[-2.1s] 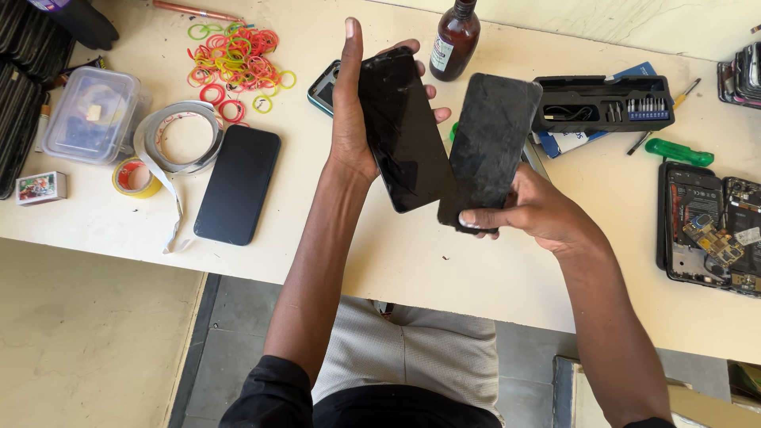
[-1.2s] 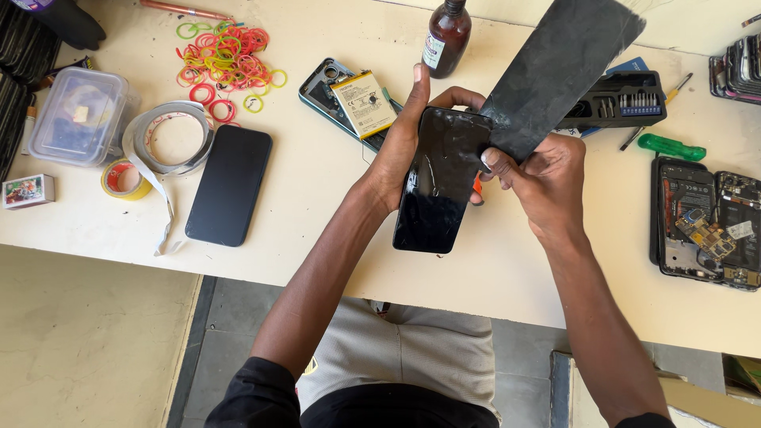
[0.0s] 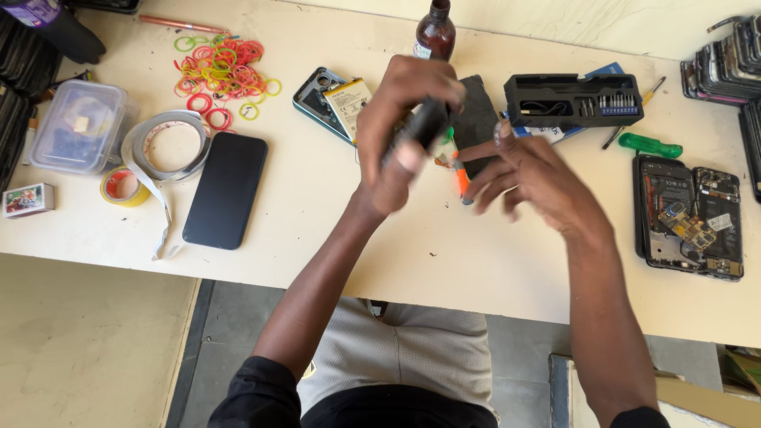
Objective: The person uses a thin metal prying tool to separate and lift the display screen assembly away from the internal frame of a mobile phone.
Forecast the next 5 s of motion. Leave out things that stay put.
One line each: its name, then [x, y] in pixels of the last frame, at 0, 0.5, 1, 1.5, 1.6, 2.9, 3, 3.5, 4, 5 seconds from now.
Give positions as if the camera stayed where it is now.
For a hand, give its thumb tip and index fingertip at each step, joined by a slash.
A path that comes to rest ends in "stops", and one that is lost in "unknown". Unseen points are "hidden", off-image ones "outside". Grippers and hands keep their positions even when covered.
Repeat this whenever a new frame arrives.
glossy phone display with silver back and orange flex cable: [422, 128] [481, 206] [423, 155] [426, 179] [424, 183] [412, 170] [411, 170] [339, 155] [378, 191] [379, 257]
black and silver phone internal frame: [416, 128] [461, 204] [412, 154] [418, 161] [416, 161] [413, 160] [412, 162] [340, 133] [387, 167] [406, 248]
dull black flat screen panel: [476, 119] [476, 119] [476, 119] [476, 119] [476, 119] [476, 119] [476, 119] [482, 124] [458, 111] [466, 111]
white and yellow phone battery: [350, 107] [350, 107] [350, 107] [350, 107] [350, 107] [350, 107] [350, 107] [350, 107] [350, 107] [325, 105]
left hand: [418, 148]/[452, 96] [504, 242]/[502, 158] [428, 204]/[435, 107] [339, 148]/[437, 121] [335, 146]/[437, 126] [433, 82]/[436, 91] [431, 92]/[435, 94] [258, 68]/[331, 105] [347, 90]/[419, 135] [393, 201]/[447, 242]
right hand: [501, 128]/[466, 162] [502, 146]/[461, 153] [473, 147]/[448, 141] [482, 144]/[469, 137] [489, 150]/[475, 129] [533, 178]/[530, 164] [521, 180]/[524, 165] [495, 176]/[505, 130] [465, 157]/[485, 133] [353, 132]/[360, 78]

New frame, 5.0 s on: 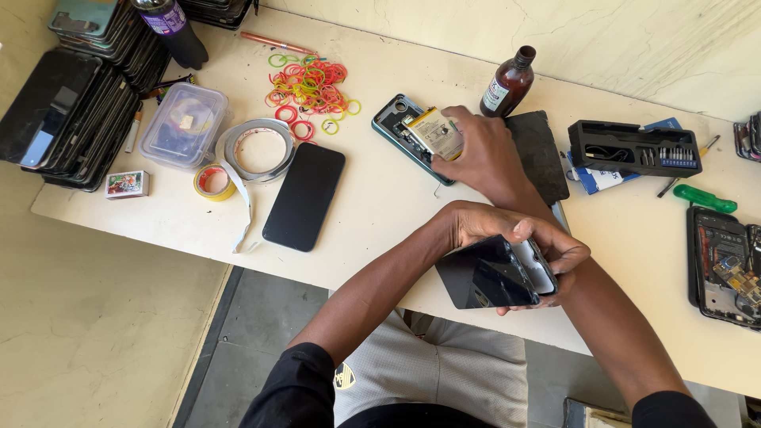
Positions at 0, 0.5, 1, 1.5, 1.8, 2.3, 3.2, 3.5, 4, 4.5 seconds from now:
glossy phone display with silver back and orange flex cable: [485, 275] [503, 278] [509, 264] [474, 226] [450, 196] [473, 208] [495, 222] [506, 223] [499, 210] [496, 218]
black and silver phone internal frame: [514, 269] [532, 273] [527, 252] [483, 210] [456, 179] [479, 195] [501, 206] [512, 208] [503, 202] [500, 208]
thin flat metal prying tool: hidden hidden hidden hidden hidden hidden [549, 215] [547, 219] [615, 170] [584, 174]
white and yellow phone battery: [436, 134] [466, 133] [480, 147] stops
small orange screwdriver: [533, 234] [533, 234] [533, 234] [533, 234] [533, 234] [544, 243] [529, 259] stops
left hand: [519, 224]/[545, 269] [532, 236]/[561, 273] [522, 208]/[540, 242] [434, 131]/[500, 183] [401, 100]/[465, 143] [443, 131]/[486, 158] [476, 163]/[511, 174] [487, 173]/[520, 172] [492, 133]/[518, 162] [507, 147]/[526, 183]
right hand: [435, 160]/[448, 114] [464, 160]/[483, 119] [509, 159]/[514, 146] [606, 182]/[612, 176] [571, 218]/[564, 173] [558, 213]/[560, 202] [552, 237]/[560, 225] [549, 240]/[560, 230] [589, 191]/[593, 177] [560, 176]/[566, 162]

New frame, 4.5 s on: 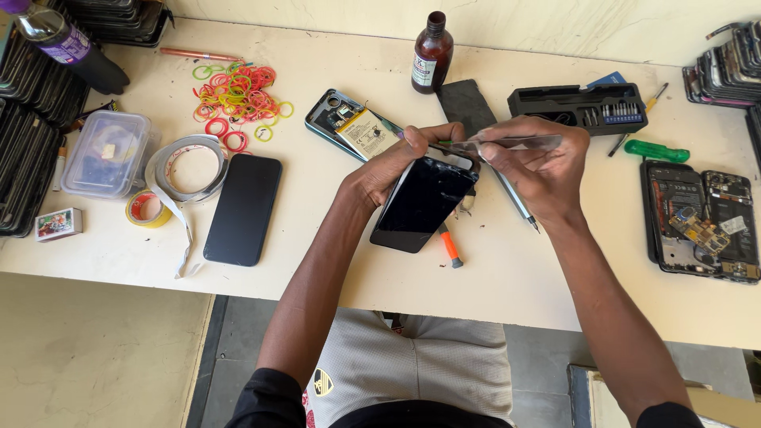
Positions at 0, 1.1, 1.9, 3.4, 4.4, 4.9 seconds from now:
glossy phone display with silver back and orange flex cable: [422, 203] [426, 205] [432, 214] [440, 224] [425, 209] [425, 195]
black and silver phone internal frame: [424, 193] [429, 195] [426, 199] [436, 206] [425, 195] [425, 181]
thin flat metal prying tool: [505, 144] [511, 162] [517, 143] [526, 166] [519, 157] [507, 156]
left hand: [411, 128]/[454, 161] [421, 135]/[441, 162] [431, 165]/[456, 175] [454, 182]/[459, 185] [435, 162]/[444, 166] [402, 151]/[436, 153]
right hand: [482, 149]/[485, 134] [486, 159]/[491, 150] [491, 159]/[492, 142] [505, 190]/[494, 172] [481, 177]/[482, 163] [474, 163]/[483, 153]

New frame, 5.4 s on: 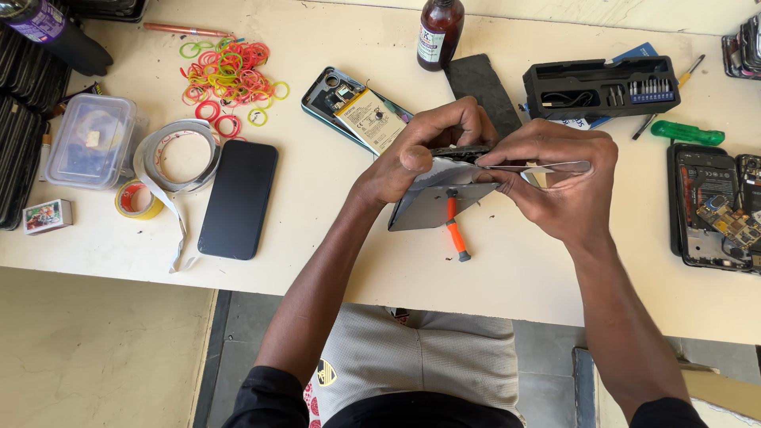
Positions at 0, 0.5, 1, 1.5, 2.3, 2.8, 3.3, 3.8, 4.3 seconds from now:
glossy phone display with silver back and orange flex cable: [440, 206] [445, 210] [444, 212] [445, 213] [446, 216] [444, 229] [465, 240] [457, 174] [447, 179]
black and silver phone internal frame: [438, 178] [444, 177] [443, 174] [444, 180] [446, 181] [430, 170] [434, 158] [423, 156] [441, 162]
thin flat metal prying tool: [535, 168] [539, 178] [534, 176] [534, 189] [535, 198] [519, 209] [558, 113] [493, 176] [493, 176]
left hand: [397, 169]/[454, 149] [397, 184]/[455, 158] [403, 170]/[453, 153] [410, 184]/[454, 159] [422, 192]/[455, 160] [404, 162]/[447, 142] [449, 148]/[468, 104] [441, 88]/[453, 85] [432, 90]/[472, 79]
right hand: [484, 176]/[489, 158] [502, 184]/[491, 169] [486, 190]/[487, 173] [493, 192]/[490, 175] [488, 202]/[491, 182] [480, 208]/[486, 203] [535, 134]/[536, 117] [555, 197]/[518, 98] [447, 191]/[482, 119]

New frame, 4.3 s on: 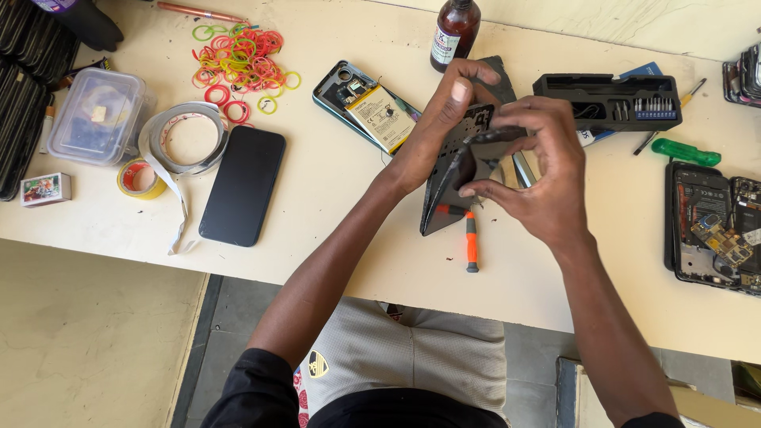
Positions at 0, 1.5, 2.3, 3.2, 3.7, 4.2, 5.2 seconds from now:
glossy phone display with silver back and orange flex cable: [458, 178] [519, 159] [487, 135] [533, 154] [530, 157] [538, 155] [584, 148]
black and silver phone internal frame: [453, 160] [492, 172] [459, 144] [497, 177] [488, 178] [476, 182] [449, 166]
left hand: [453, 88]/[489, 81] [516, 157]/[480, 96] [465, 112]/[460, 71] [487, 112]/[505, 99] [479, 121]/[499, 103] [488, 127]/[506, 110] [479, 125]/[504, 111]
right hand: [457, 190]/[498, 121] [513, 198]/[524, 207] [494, 194]/[495, 193] [521, 139]/[533, 125] [516, 143]/[528, 138] [519, 140]/[529, 134] [550, 139]/[561, 132]

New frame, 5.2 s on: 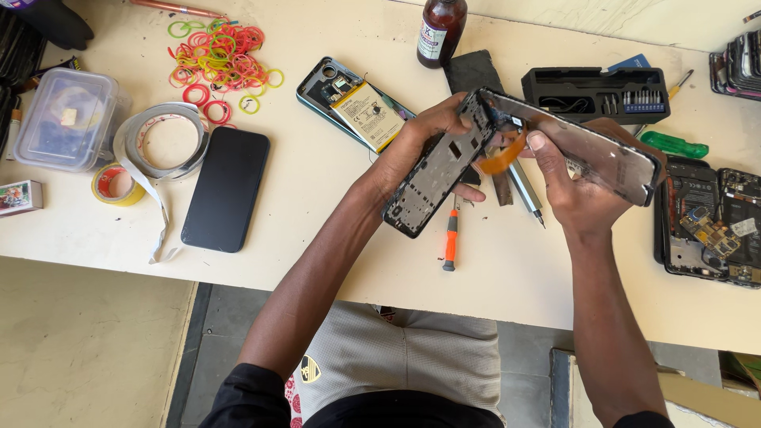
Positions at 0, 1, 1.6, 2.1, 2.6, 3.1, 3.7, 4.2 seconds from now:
glossy phone display with silver back and orange flex cable: [573, 145] [519, 82] [465, 108] [409, 83] [403, 93] [409, 88] [383, 88] [404, 89]
black and silver phone internal frame: [438, 166] [434, 211] [452, 255] [453, 219] [455, 222] [454, 223] [449, 216] [448, 216]
left hand: [467, 124]/[491, 109] [463, 124]/[474, 123] [427, 76]/[489, 83] [353, 63]/outside [342, 68]/[370, 15] [352, 80]/[381, 20] [303, 58]/[340, 1] [358, 108]/[389, 21]
right hand: [539, 137]/[549, 130] [499, 147]/[514, 100] [477, 159]/[474, 127] [409, 222]/[472, 120] [411, 211]/[454, 138] [413, 208]/[449, 147] [403, 218]/[457, 126] [408, 209]/[447, 157]

